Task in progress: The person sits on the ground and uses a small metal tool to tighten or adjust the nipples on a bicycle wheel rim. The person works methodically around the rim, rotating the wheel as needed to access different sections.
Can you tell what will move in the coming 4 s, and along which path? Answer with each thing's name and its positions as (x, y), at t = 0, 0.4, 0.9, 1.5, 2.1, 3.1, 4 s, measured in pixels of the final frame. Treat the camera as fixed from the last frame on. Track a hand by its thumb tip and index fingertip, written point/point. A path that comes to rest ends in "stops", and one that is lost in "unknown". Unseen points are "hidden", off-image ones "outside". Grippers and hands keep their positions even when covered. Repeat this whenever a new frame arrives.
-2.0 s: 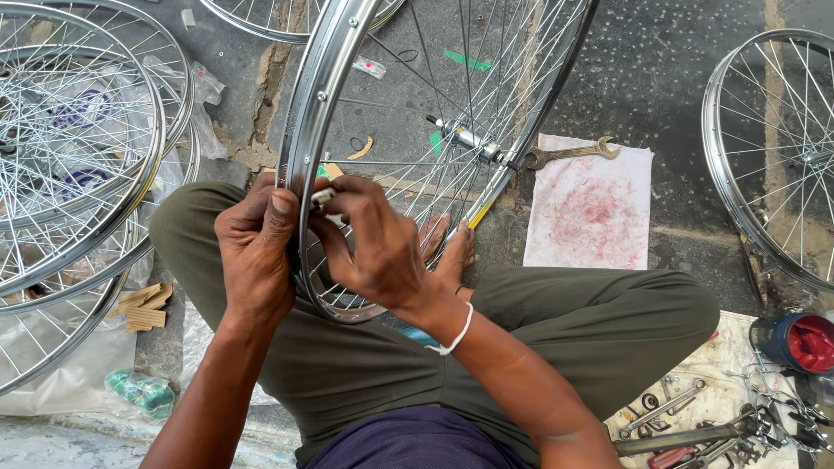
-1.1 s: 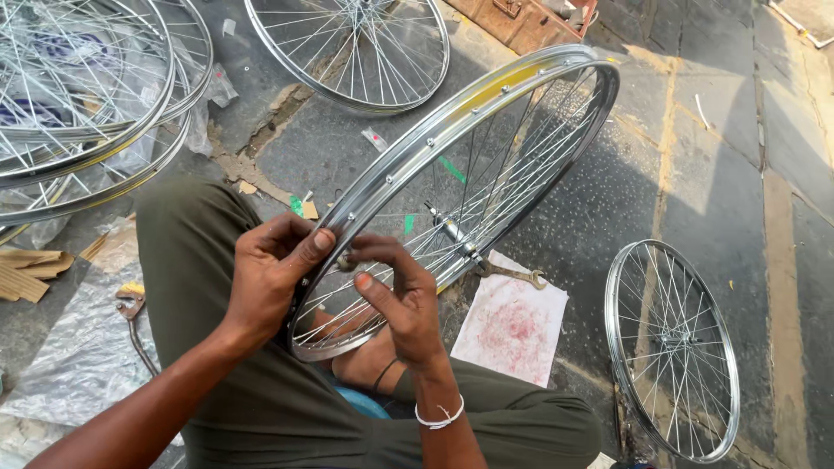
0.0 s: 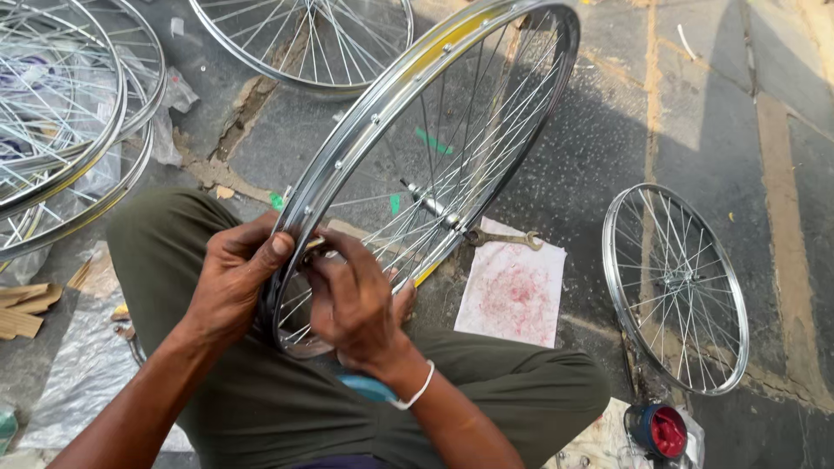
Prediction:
small round metal spoke key: (314, 245) (324, 246) (319, 250) (327, 249) (334, 248) (326, 249) (336, 247)
left hand: (286, 244)/(307, 237) (295, 249)/(316, 244) (296, 235)/(300, 245) (301, 234)/(309, 241) (307, 233)/(314, 240) (306, 234)/(309, 238) (310, 237)/(324, 230)
right hand: (307, 262)/(320, 250) (305, 261)/(330, 249) (324, 270)/(330, 241) (332, 250)/(341, 234) (334, 249)/(347, 240) (332, 256)/(332, 233) (324, 267)/(343, 241)

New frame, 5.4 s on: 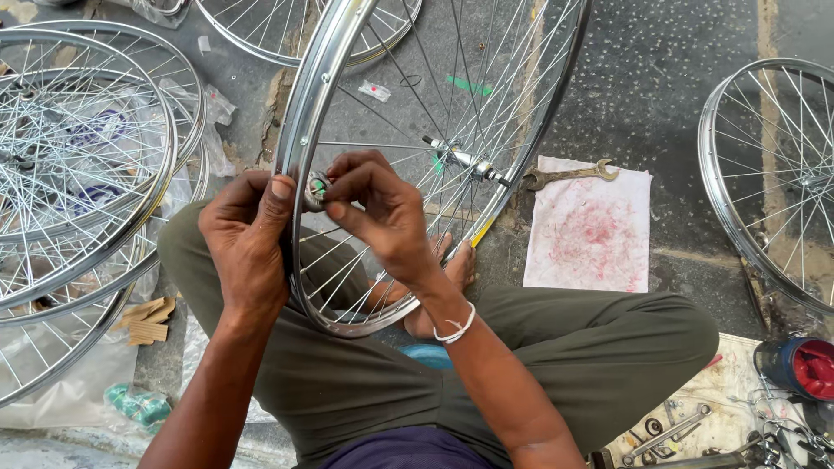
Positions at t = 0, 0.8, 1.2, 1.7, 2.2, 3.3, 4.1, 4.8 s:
chrome spoked bicycle wheel: (446, 151) (441, 147) (440, 145) (443, 149) (437, 148) (392, 153) (422, 144) (424, 146)
small round metal spoke key: (317, 190) (317, 190) (320, 179) (320, 189) (324, 188) (355, 185) (308, 213) (310, 211)
left hand: (282, 183)/(295, 185) (285, 173)/(298, 165) (291, 188)/(314, 178) (284, 169)/(291, 173) (287, 182)/(297, 181) (271, 183)/(296, 214) (271, 204)/(286, 200) (274, 208)/(287, 206)
right hand: (326, 212)/(327, 190) (316, 203)/(328, 183) (319, 196)/(324, 181) (308, 196)/(324, 180) (322, 196)/(327, 187) (349, 202)/(359, 173) (301, 257)/(293, 206) (308, 234)/(329, 211)

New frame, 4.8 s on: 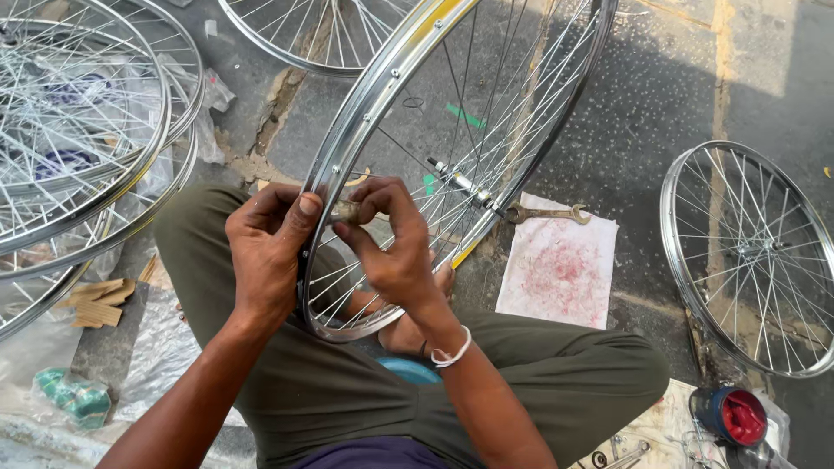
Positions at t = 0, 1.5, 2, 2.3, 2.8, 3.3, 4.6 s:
chrome spoked bicycle wheel: (456, 169) (456, 171) (468, 170) (473, 165) (481, 169) (473, 171) (476, 175)
small round metal spoke key: (343, 212) (339, 213) (355, 208) (350, 221) (368, 219) (359, 216) (357, 214)
left hand: (311, 205)/(318, 205) (307, 206)/(314, 210) (320, 208)/(326, 205) (327, 202)/(332, 197) (343, 213)/(357, 203) (336, 212)/(345, 207) (335, 215)/(345, 207)
right hand: (338, 234)/(360, 215) (344, 260)/(347, 202) (350, 230)/(367, 215) (347, 229)/(368, 215) (353, 227)/(374, 207) (359, 240)/(379, 219) (357, 229)/(373, 218)

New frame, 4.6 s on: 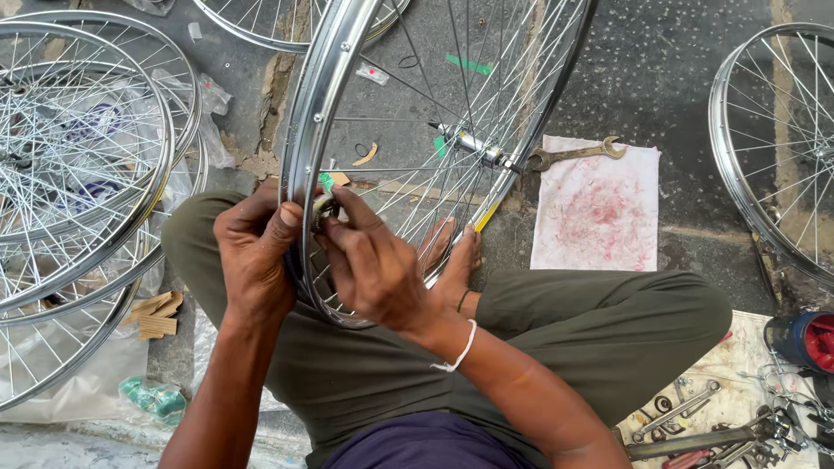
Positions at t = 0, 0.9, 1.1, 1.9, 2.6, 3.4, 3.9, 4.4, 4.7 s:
chrome spoked bicycle wheel: (450, 138) (449, 136) (449, 140) (449, 132) (420, 141) (432, 139) (433, 138) (445, 143) (442, 135)
small round metal spoke key: (326, 208) (334, 209) (336, 205) (326, 220) (357, 227) (321, 225) (319, 223) (318, 229) (327, 225)
left hand: (297, 215)/(312, 202) (297, 207)/(309, 197) (292, 209)/(294, 196) (298, 208)/(305, 201) (276, 158)/(310, 186) (282, 220)/(302, 221) (280, 226)/(300, 205) (286, 217)/(301, 212) (285, 231)/(305, 212)
right hand: (331, 223)/(342, 209) (324, 238)/(350, 207) (332, 238)/(330, 188) (333, 235)/(344, 198) (362, 253)/(373, 205) (332, 246)/(319, 191) (328, 250)/(339, 192) (334, 225)/(335, 215) (337, 252)/(342, 221)

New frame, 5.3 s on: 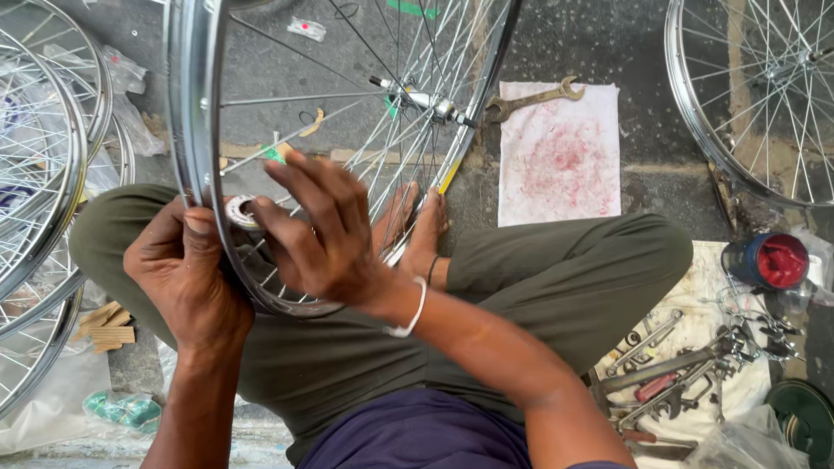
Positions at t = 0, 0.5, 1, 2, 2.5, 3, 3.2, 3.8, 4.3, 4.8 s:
small round metal spoke key: (244, 212) (253, 226) (253, 213) (263, 219) (267, 221) (270, 213) (265, 213) (265, 213) (289, 142) (247, 174)
left hand: (192, 215)/(222, 207) (206, 218)/(229, 212) (210, 213)/(228, 211) (202, 218)/(218, 225) (216, 225)/(238, 200) (223, 231)/(251, 205) (219, 217)/(238, 225) (224, 212)/(243, 198) (208, 160)/(223, 163) (189, 163)/(201, 152)
right hand: (259, 219)/(259, 193) (267, 232)/(255, 214) (275, 223)/(269, 206) (272, 249)/(250, 198) (281, 248)/(277, 187) (283, 247)/(272, 222) (273, 234)/(274, 191) (272, 222)/(276, 195) (278, 168)/(280, 131) (263, 174)/(248, 123)

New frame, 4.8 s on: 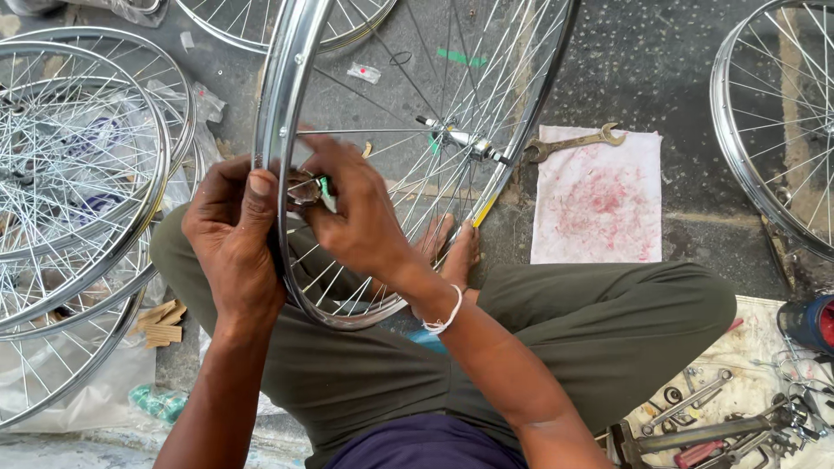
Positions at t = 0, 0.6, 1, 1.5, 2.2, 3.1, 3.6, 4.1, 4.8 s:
chrome spoked bicycle wheel: (437, 134) (430, 136) (426, 136) (430, 138) (420, 141) (413, 140) (418, 133) (421, 139) (424, 142)
left hand: (258, 177)/(267, 169) (254, 187)/(279, 172) (253, 172)/(268, 171) (265, 174)/(283, 168) (261, 183)/(283, 175) (257, 186)/(279, 179) (264, 180)/(292, 186) (272, 188)/(294, 184) (277, 185)/(296, 181)
right hand: (317, 191)/(310, 146) (313, 195)/(310, 154) (291, 195)/(308, 164) (293, 203)/(308, 173) (291, 191)/(305, 170) (304, 212)/(304, 156) (311, 203)/(306, 177) (309, 219)/(307, 192) (303, 211)/(315, 178)

